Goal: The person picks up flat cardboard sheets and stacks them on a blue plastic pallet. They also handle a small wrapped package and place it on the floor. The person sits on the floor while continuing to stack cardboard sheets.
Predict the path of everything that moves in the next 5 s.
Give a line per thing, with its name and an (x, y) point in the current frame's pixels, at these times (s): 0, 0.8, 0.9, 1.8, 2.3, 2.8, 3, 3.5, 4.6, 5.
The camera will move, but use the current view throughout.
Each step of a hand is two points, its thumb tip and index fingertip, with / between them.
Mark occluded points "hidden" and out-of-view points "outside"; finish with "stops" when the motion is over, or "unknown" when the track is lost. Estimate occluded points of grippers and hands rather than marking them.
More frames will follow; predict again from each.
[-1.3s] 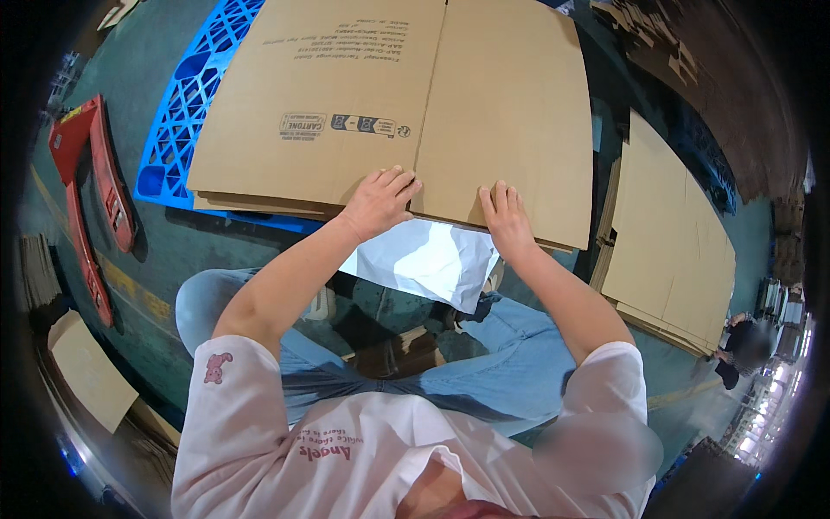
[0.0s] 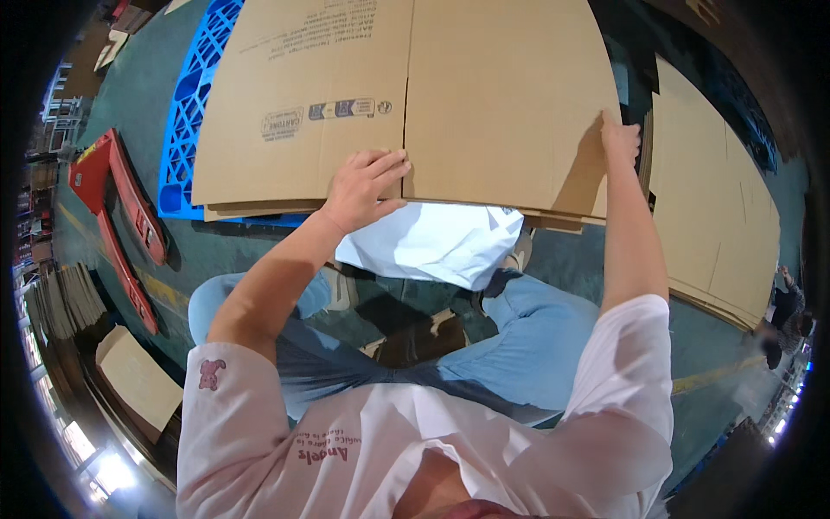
folded printed cardboard sheet: (409, 104) (472, 74) (472, 74) (472, 74) (472, 74) (472, 74) (472, 74) hidden hidden hidden
large printed cardboard sheet: (711, 201) (722, 212) (721, 214) (785, 375) (714, 344) (699, 419) hidden (496, 98) (378, 89) (260, 91)
left hand: (396, 201)/(407, 167) (376, 201)/(386, 170) (374, 201)/(384, 171) (561, 215)/(569, 174) (667, 284)/(652, 285) (595, 333)/(599, 288) (403, 427)/(446, 263) (161, 136)/(158, 116) (314, 215)/(335, 174) (369, 196)/(388, 168)
right hand: (605, 110)/(632, 129) (641, 252)/(663, 256) (640, 256)/(663, 260) unknown

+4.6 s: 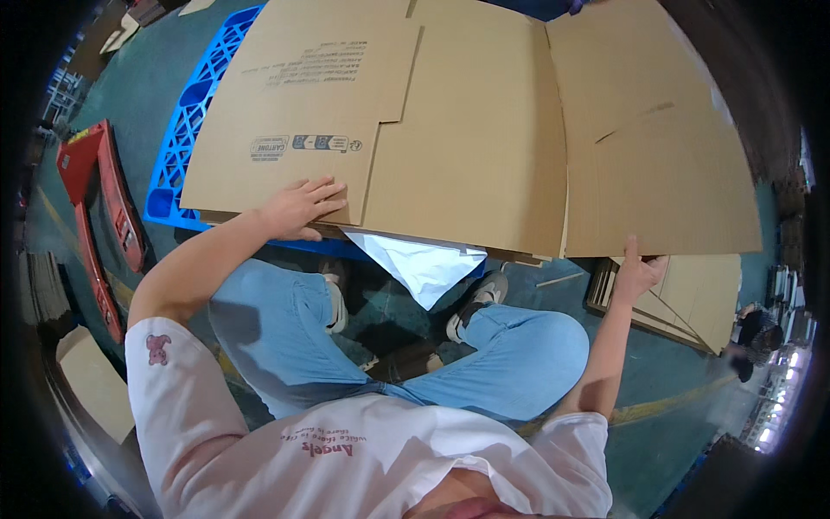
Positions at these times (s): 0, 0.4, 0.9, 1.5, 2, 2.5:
large printed cardboard sheet: (447, 130) (384, 118) (383, 121) (393, 132) (413, 123) (459, 138)
left hand: (320, 235)/(345, 200) (371, 223)/(390, 200) (378, 235)/(380, 215) (377, 233)/(376, 208) (375, 230)/(382, 205) (365, 236)/(377, 202)
right hand: (633, 236)/(648, 231) (453, 200)/(432, 173) (424, 226)/(413, 206) (428, 236)/(409, 201) (391, 229)/(385, 188) (601, 245)/(624, 235)

